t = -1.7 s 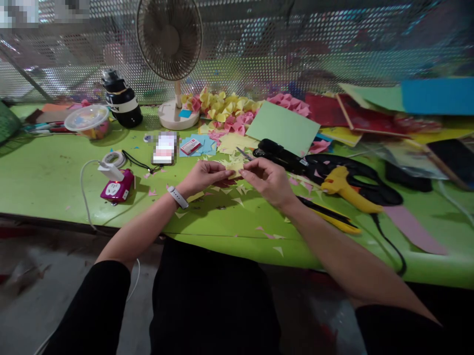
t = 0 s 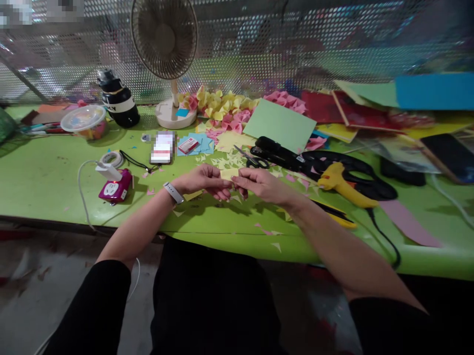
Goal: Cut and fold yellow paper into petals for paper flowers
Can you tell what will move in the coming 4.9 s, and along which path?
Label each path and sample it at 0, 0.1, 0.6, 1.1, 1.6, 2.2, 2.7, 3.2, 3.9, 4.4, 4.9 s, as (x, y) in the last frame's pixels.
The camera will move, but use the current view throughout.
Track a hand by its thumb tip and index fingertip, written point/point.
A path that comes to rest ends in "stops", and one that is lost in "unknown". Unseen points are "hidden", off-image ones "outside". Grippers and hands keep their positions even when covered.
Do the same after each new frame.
small folded yellow paper: (230, 175) (227, 175) (244, 157) (232, 179) (220, 180) (220, 180) (220, 180) (220, 180) (220, 180) hidden hidden
pale yellow paper square: hidden hidden hidden hidden hidden hidden hidden (223, 140) (212, 159) (230, 160) (232, 162)
left hand: (233, 187)/(224, 190) (232, 188)/(220, 191) (210, 152)/(207, 160) (202, 148)/(201, 157) (203, 151)/(202, 160) (205, 153)/(204, 162) (205, 155)/(205, 163) (206, 156)/(205, 166) (211, 153)/(212, 160) (222, 160)/(224, 162) (225, 162)/(226, 164)
right hand: (228, 181)/(238, 190) (226, 181)/(239, 190) (243, 163)/(248, 174) (225, 179)/(234, 186) (225, 152)/(223, 150) (227, 149)/(228, 147) (227, 151)/(227, 148) (227, 148)/(227, 145) (218, 164)/(217, 165) (234, 165)/(233, 165) (236, 169)/(231, 168)

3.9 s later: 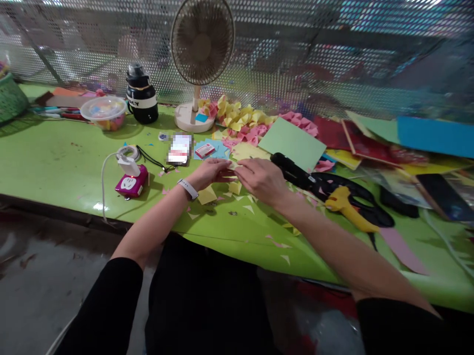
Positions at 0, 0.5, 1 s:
pale yellow paper square: (233, 166) (254, 169) (255, 172)
left hand: (233, 160)/(233, 167) (245, 168)/(246, 170) (247, 170)/(248, 172)
right hand: (239, 172)/(236, 172) (257, 175)/(255, 175) (259, 179)/(255, 177)

